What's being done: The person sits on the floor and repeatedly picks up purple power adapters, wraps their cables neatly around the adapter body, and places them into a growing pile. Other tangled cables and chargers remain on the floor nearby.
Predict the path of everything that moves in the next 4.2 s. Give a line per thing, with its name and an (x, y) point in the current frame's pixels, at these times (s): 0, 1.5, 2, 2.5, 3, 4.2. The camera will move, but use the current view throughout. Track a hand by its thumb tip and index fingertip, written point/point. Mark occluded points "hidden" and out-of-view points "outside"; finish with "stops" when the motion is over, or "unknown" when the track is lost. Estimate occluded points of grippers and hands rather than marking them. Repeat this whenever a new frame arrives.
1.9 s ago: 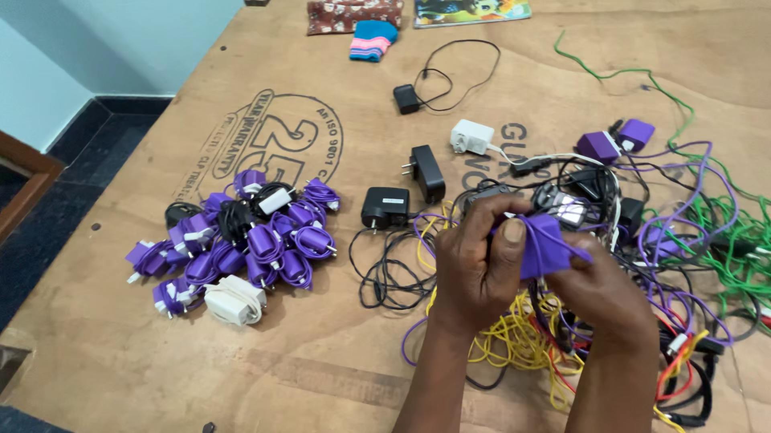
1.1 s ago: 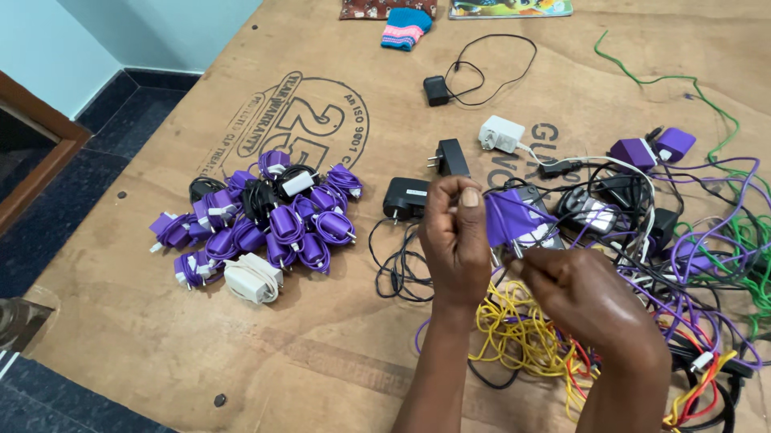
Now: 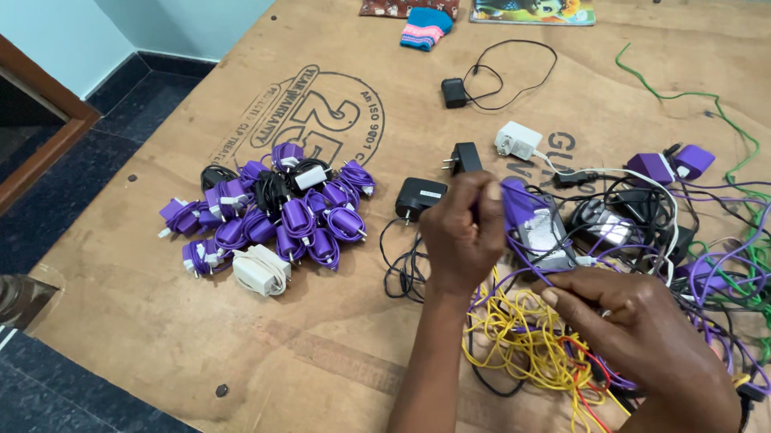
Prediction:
purple power adapter with cable: (517, 204) (542, 247) (524, 215) (537, 212) (559, 281) (565, 259)
left hand: (493, 182)/(493, 182) (523, 211)/(529, 210) (497, 193)/(493, 199) (519, 188)/(517, 187) (574, 248)/(565, 249) (551, 214)/(544, 230)
right hand: (548, 296)/(548, 281) (547, 256)/(532, 257) (524, 280)/(526, 286) (568, 279)/(564, 266) (586, 278)/(583, 262) (565, 262)/(550, 252)

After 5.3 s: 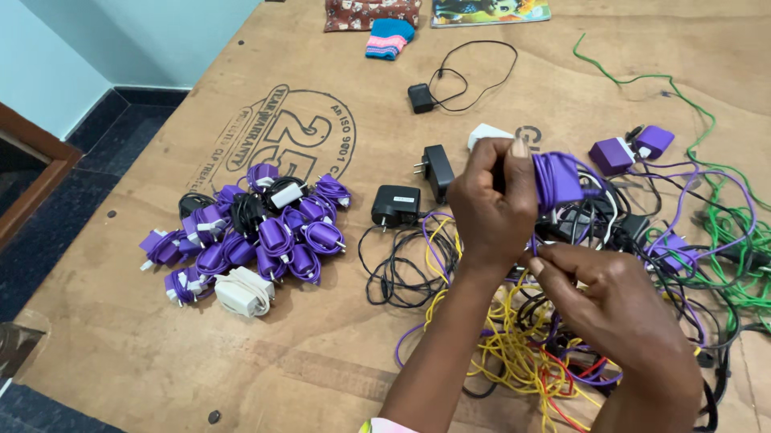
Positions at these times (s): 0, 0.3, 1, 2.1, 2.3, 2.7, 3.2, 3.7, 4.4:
purple power adapter with cable: (553, 182) (543, 189) (518, 257) (580, 228) (620, 223) (692, 200) outside (760, 208) outside
tangle of mixed cables and chargers: (578, 241) (578, 241) (578, 241) (578, 241) (578, 241) (586, 280) (586, 277) (594, 281) (584, 292)
left hand: (520, 145)/(518, 161) (515, 159)/(512, 166) (529, 222)/(522, 217) (553, 182)/(559, 173) (596, 177)/(591, 176) (585, 243)/(582, 199) (545, 216)/(558, 183) (606, 277)/(591, 228) (544, 240)/(557, 253)
right hand: (533, 268)/(551, 281) (549, 265)/(554, 258) (539, 256)/(543, 238) (554, 273)/(590, 189) (580, 259)/(636, 183) (663, 232)/(694, 190) outside/(753, 227) outside/(729, 197) outside

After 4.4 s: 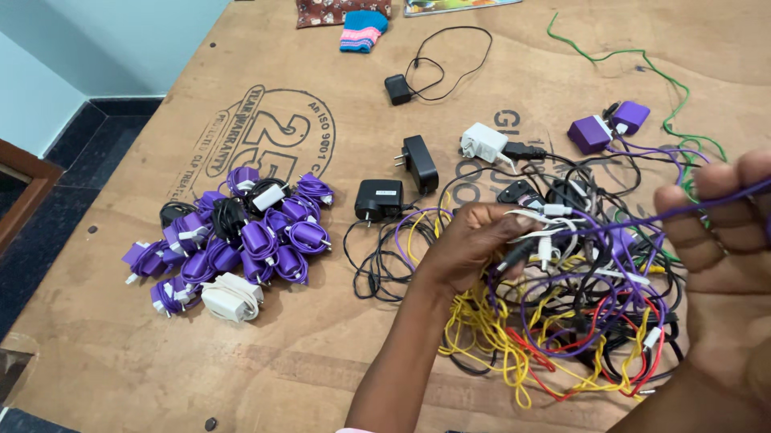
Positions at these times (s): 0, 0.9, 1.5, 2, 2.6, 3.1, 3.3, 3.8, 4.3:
purple power adapter with cable: (766, 216) (538, 200) (503, 178) (480, 166) (557, 264) (558, 244) (527, 201) (478, 165) (537, 212)
tangle of mixed cables and chargers: (566, 271) (516, 285) stops
left hand: (526, 221)/(540, 233) (527, 222)/(513, 162) (482, 210)/(472, 148) (477, 184)/(454, 143) (536, 278)/(554, 230) (511, 253)/(528, 209) (488, 223)/(487, 168) (468, 193)/(447, 147) (515, 244)/(523, 198)
right hand: outside/(762, 204) (517, 238)/(555, 158) (508, 247)/(505, 187) (540, 269)/(526, 239) (593, 217)/(606, 200) (585, 212)/(574, 206) (538, 219)/(521, 214) (492, 254)/(488, 232) (566, 238)/(584, 214)

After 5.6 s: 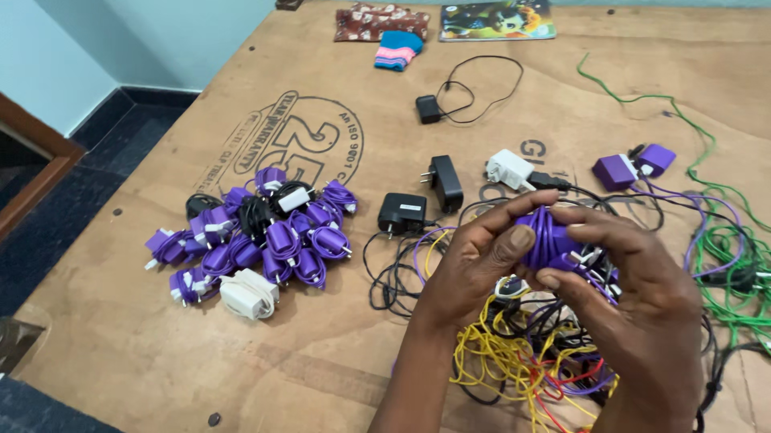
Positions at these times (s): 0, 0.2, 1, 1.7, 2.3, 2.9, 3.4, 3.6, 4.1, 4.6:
purple power adapter with cable: (548, 238) (533, 228) (518, 199) (551, 218) (553, 226) (553, 235) (553, 215) (551, 220) (553, 230) (534, 216)
left hand: (527, 232)/(552, 196) (519, 245)/(524, 189) (490, 222)/(494, 167) (517, 237)/(528, 183) (523, 248)/(533, 188) (513, 247)/(538, 199) (515, 232)/(530, 186) (509, 236)/(532, 187) (512, 233)/(540, 200) (505, 233)/(516, 186)
right hand: (546, 274)/(575, 230) (546, 264)/(597, 226) (575, 251)/(574, 234) (600, 249)/(600, 230) (597, 260)/(610, 220) (603, 265)/(620, 247) (586, 252)/(625, 213) (586, 261)/(621, 223) (580, 255)/(594, 240) (568, 239)/(576, 236)

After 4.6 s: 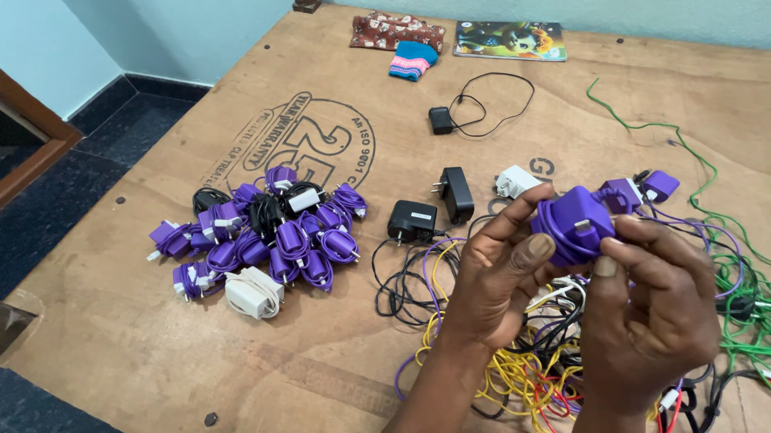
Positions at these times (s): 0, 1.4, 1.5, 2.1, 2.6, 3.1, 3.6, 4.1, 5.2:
purple power adapter with cable: (572, 225) (255, 214) (247, 219) (262, 241) stops
purple and white power adapter with cable: (620, 195) (620, 195) (620, 195) (620, 195) (620, 195) (620, 195) (620, 195) (638, 179) (630, 196)
left hand: (544, 240)/(553, 195) (251, 228)/(224, 204) (243, 230)/(216, 205) (265, 227)/(251, 206) (376, 231)/(374, 205) (591, 226)/(598, 201) (704, 194)/(702, 182) (657, 183)/(635, 169) (646, 199)/(632, 178)
right hand: (606, 250)/(616, 247) (264, 231)/(263, 202) (257, 238)/(257, 208) (288, 247)/(284, 223) (376, 248)/(383, 221) (561, 246)/(578, 226) (676, 218)/(687, 203) (643, 201)/(647, 195) (637, 232)/(640, 212)

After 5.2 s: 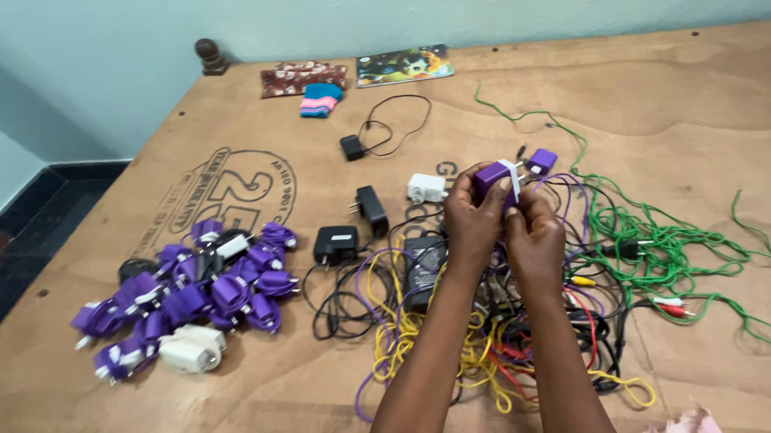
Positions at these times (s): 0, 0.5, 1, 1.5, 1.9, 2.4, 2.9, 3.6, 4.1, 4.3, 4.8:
purple and white power adapter with cable: (496, 182) (388, 227) (387, 250) (431, 287) (418, 275) (383, 261) (395, 257) (448, 305) (391, 261) (406, 263) (436, 310)
left hand: (506, 181)/(494, 166) (379, 215)/(375, 199) (394, 240)/(386, 226) (426, 263)/(437, 270) (379, 249)/(398, 254) (341, 247)/(357, 245) (367, 240)/(377, 239) (418, 268)/(427, 271) (345, 256)/(354, 245) (367, 256)/(373, 244) (434, 283)/(438, 281)
right hand: (510, 210)/(509, 194) (418, 289)/(421, 277) (445, 281)/(442, 272) (450, 268)/(440, 257) (436, 289)/(418, 267) (406, 312)/(404, 303) (451, 301)/(458, 291) (461, 270)/(449, 262) (414, 321)/(425, 314) (432, 334)/(448, 339) (447, 320)/(453, 303)

